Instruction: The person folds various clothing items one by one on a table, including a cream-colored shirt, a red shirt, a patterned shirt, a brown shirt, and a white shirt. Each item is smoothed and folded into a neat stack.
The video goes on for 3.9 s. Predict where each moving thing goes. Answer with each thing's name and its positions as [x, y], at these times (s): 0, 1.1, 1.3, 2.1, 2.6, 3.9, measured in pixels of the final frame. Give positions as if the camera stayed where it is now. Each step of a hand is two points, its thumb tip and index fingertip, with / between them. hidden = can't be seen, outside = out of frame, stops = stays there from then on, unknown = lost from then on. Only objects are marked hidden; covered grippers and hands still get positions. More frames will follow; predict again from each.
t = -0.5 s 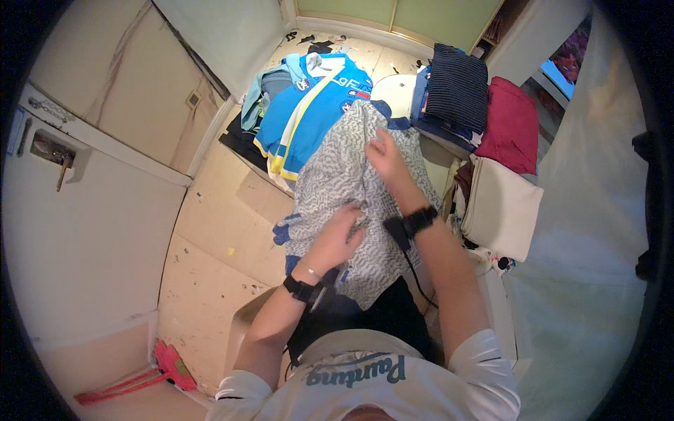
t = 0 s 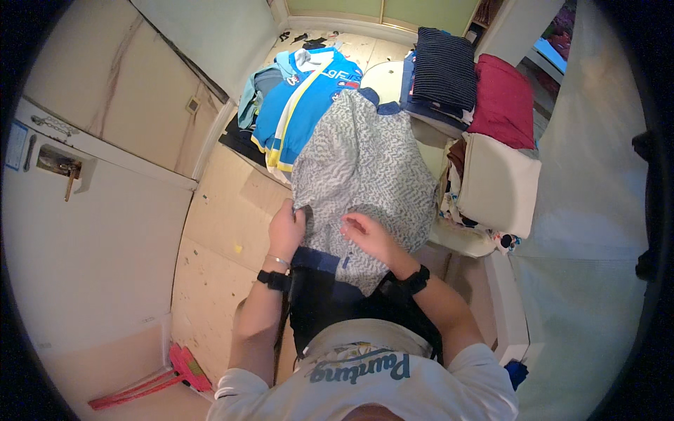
left hand: [301, 210]/[295, 205] [308, 168]/[299, 162] [302, 162]/[286, 147] [373, 175]/[372, 152] [357, 205]/[354, 200] [317, 195]/[319, 189]
right hand: [343, 227]/[342, 217] [405, 222]/[407, 212] [398, 226]/[402, 212] [409, 222]/[423, 208] [393, 255]/[387, 237] [367, 225]/[364, 195]

